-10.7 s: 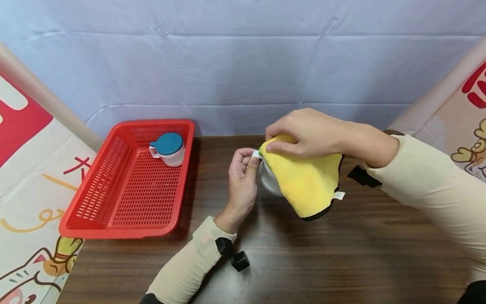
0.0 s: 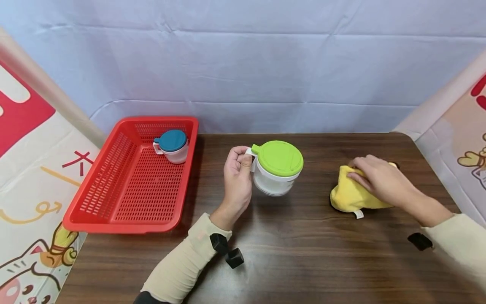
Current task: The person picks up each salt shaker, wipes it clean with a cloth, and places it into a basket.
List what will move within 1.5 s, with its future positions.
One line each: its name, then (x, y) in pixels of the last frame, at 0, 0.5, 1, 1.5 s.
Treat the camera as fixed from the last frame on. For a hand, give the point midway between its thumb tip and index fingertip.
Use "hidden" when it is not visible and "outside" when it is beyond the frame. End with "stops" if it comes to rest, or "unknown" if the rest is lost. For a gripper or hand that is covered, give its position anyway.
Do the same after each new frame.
salt shaker with green lid: hidden (275, 162) (277, 143) (264, 131)

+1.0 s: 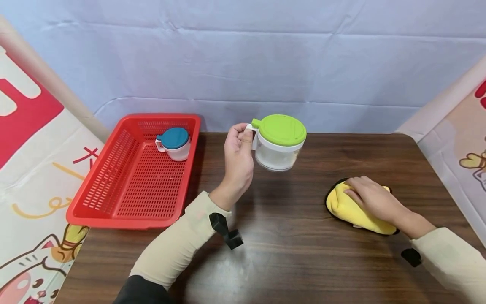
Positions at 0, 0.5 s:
salt shaker with green lid: (279, 142) (265, 130)
left hand: (257, 128) (246, 115)

